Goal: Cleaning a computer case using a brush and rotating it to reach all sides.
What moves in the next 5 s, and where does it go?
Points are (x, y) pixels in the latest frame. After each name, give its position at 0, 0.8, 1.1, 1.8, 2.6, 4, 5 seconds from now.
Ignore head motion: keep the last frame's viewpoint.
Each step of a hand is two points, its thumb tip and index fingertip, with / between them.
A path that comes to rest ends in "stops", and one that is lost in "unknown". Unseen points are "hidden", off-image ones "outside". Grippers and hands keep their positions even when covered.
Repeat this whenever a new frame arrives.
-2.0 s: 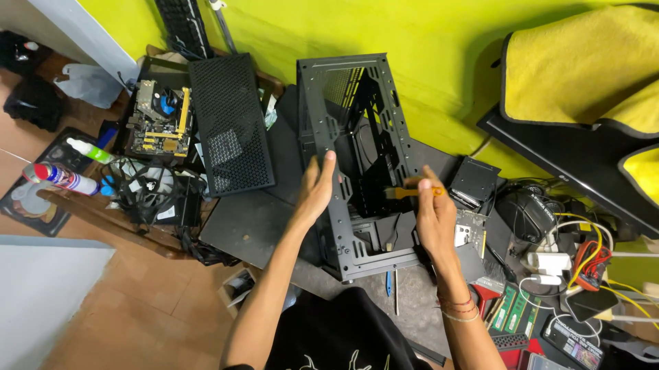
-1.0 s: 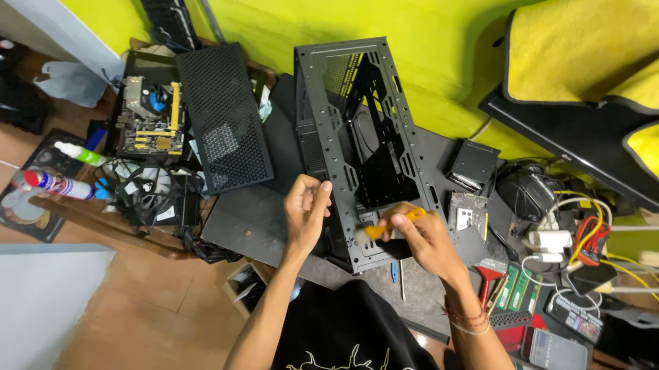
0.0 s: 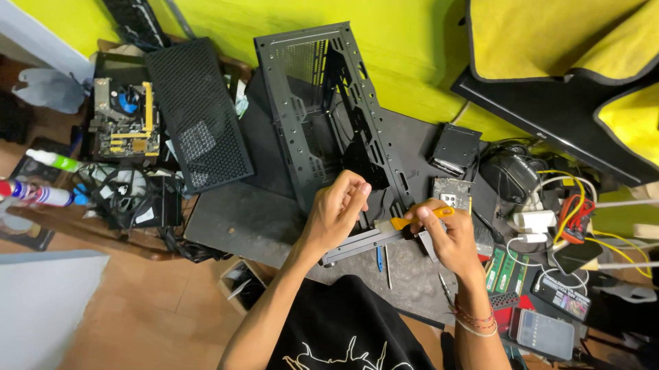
black computer case: (332, 142) (332, 142) (332, 142) (337, 139) (307, 145) (316, 150) (303, 150)
yellow-handled brush: (414, 219) (430, 146) (422, 145) (415, 146) (392, 171) (377, 181) (354, 155)
left hand: (367, 188)/(365, 192) (383, 171)/(375, 156) (380, 159)/(369, 143) (345, 180)/(331, 150) (279, 186)/(262, 156) (323, 198)/(331, 186) (330, 221)/(307, 157)
right hand: (420, 207)/(410, 225) (434, 146)/(420, 141) (425, 144)/(411, 148) (422, 151)/(404, 137) (405, 169)/(382, 176) (372, 182)/(369, 192) (352, 155)/(351, 169)

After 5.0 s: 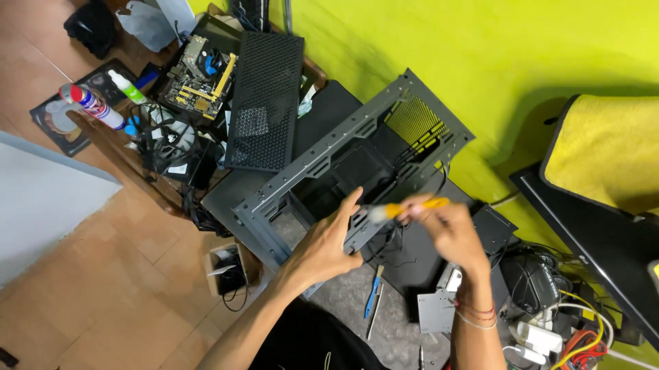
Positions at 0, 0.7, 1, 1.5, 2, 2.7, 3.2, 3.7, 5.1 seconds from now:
black computer case: (352, 177) (358, 187) (350, 197) (350, 197) (350, 197) (350, 197) (350, 197) (350, 197) (353, 182)
yellow-handled brush: (408, 208) (463, 192) (406, 233) (304, 272) (237, 229) (295, 198) (343, 187) (335, 187) (456, 107)
left hand: (356, 259)/(360, 189) (421, 236)/(396, 186) (335, 190)/(353, 170) (180, 216)/(210, 192) (160, 223)/(189, 201) (201, 201)/(216, 185) (293, 188)/(287, 167) (311, 196)/(300, 158) (429, 60)/(429, 74)
right hand: (406, 207)/(399, 220) (468, 188)/(457, 201) (409, 231)/(399, 241) (301, 274)/(295, 282) (237, 231)/(231, 234) (293, 209)/(281, 206) (349, 191)/(333, 181) (336, 196)/(327, 184) (462, 105)/(456, 103)

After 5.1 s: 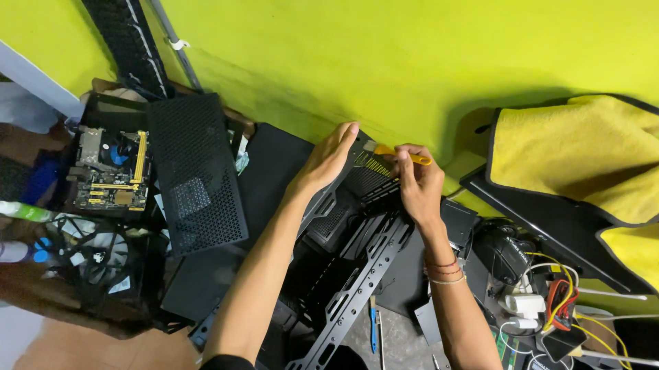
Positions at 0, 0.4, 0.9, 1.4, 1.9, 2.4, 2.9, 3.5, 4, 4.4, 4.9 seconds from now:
black computer case: (321, 259) (331, 252) (334, 253) (332, 255) (331, 257) (328, 262) stops
yellow-handled brush: (397, 154) (406, 155) (402, 172) (402, 166) (402, 166) (407, 162) (399, 132) (417, 169) (457, 188) (453, 256) (426, 293)
left hand: (357, 120)/(359, 123) (368, 122)/(370, 123) (374, 127)/(377, 127) (371, 142)/(377, 129) (377, 159)/(378, 128) (375, 163)/(378, 156) (372, 155)/(373, 152) (383, 167)/(384, 165) (392, 176)/(393, 156) (411, 200)/(426, 194) (342, 266)/(360, 248)
right hand: (403, 152)/(395, 150) (412, 153)/(404, 152) (403, 170)/(397, 168) (404, 169)/(402, 163) (396, 166)/(394, 158) (400, 161)/(395, 153) (405, 162)/(404, 145) (400, 163)/(403, 149) (439, 185)/(438, 206) (434, 254)/(425, 270) (408, 295)/(399, 297)

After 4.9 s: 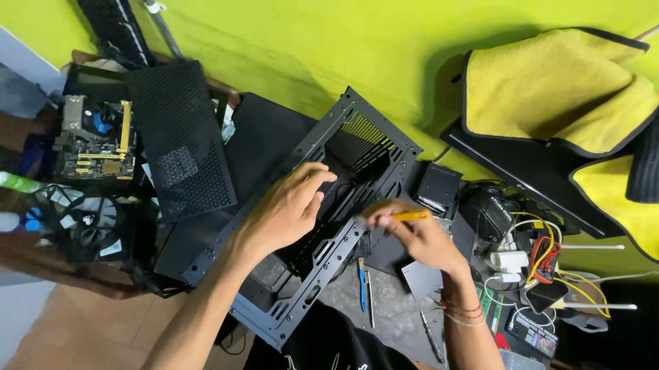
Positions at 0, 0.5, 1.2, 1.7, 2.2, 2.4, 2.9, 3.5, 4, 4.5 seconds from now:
yellow-handled brush: (394, 218) (384, 234) (329, 312) (292, 348) (370, 283) (352, 327) (373, 301) (338, 254) (186, 328) (188, 277)
left hand: (314, 197)/(332, 181) (298, 243)/(310, 222) (238, 266)/(275, 239) (211, 286)/(259, 254) (278, 255)/(313, 234) (286, 247)/(320, 226) (290, 239)/(323, 216) (168, 261)/(213, 209) (66, 328)/(102, 263) (60, 328)/(108, 262)
right hand: (377, 221)/(369, 224) (363, 233)/(354, 234) (308, 311)/(307, 318) (268, 362)/(268, 357) (354, 277)/(342, 280) (327, 332)/(320, 340) (354, 306)/(345, 318) (320, 257)/(314, 260) (161, 347)/(154, 346) (175, 287)/(169, 288)

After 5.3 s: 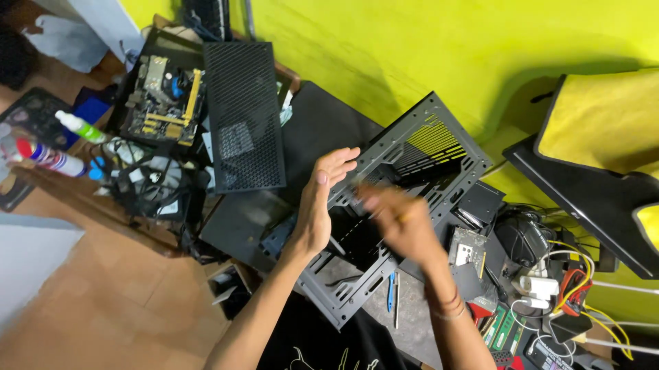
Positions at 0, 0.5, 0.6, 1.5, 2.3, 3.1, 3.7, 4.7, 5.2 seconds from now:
yellow-handled brush: (389, 208) (412, 173) (409, 181) (526, 152) (510, 220) (422, 275) (439, 330) (423, 296) (420, 294)
left hand: (319, 173)/(349, 151) (385, 104)/(396, 107) (404, 89)/(413, 99) (494, 91)/(492, 101) (437, 166)/(449, 165) (340, 241)/(370, 195) (407, 285)/(421, 241) (406, 308)/(404, 294) (402, 311)/(402, 300)
right hand: (363, 200)/(359, 202) (395, 162)/(390, 163) (397, 175)/(385, 176) (514, 135)/(504, 139) (507, 208)/(491, 201) (416, 267)/(407, 262) (428, 329)/(404, 327) (426, 304)/(424, 293) (404, 321)/(411, 314)

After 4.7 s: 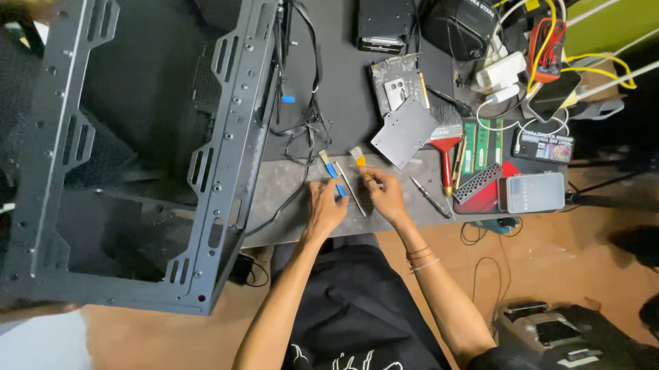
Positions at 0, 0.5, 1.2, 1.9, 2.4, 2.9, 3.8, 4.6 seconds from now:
black computer case: (139, 134) (139, 134) (139, 134) (139, 134) (142, 128) (106, 131) (117, 140) (271, 116)
small blue brush: (333, 175) (330, 180) (347, 180) (338, 180) (338, 180) (338, 180) hidden hidden
left hand: (347, 197)/(340, 183) (348, 201)/(342, 190) (341, 202)/(343, 195) (295, 208)/(305, 205) outside outside (110, 227)/(105, 206) (139, 153)/(81, 135)
right hand: (368, 179)/(360, 169) (355, 210)/(359, 198) (365, 207)/(366, 201) (323, 200)/(316, 197) (199, 214)/(223, 164) (185, 204)/(210, 152) (274, 150)/(262, 111) (341, 105)/(344, 92)

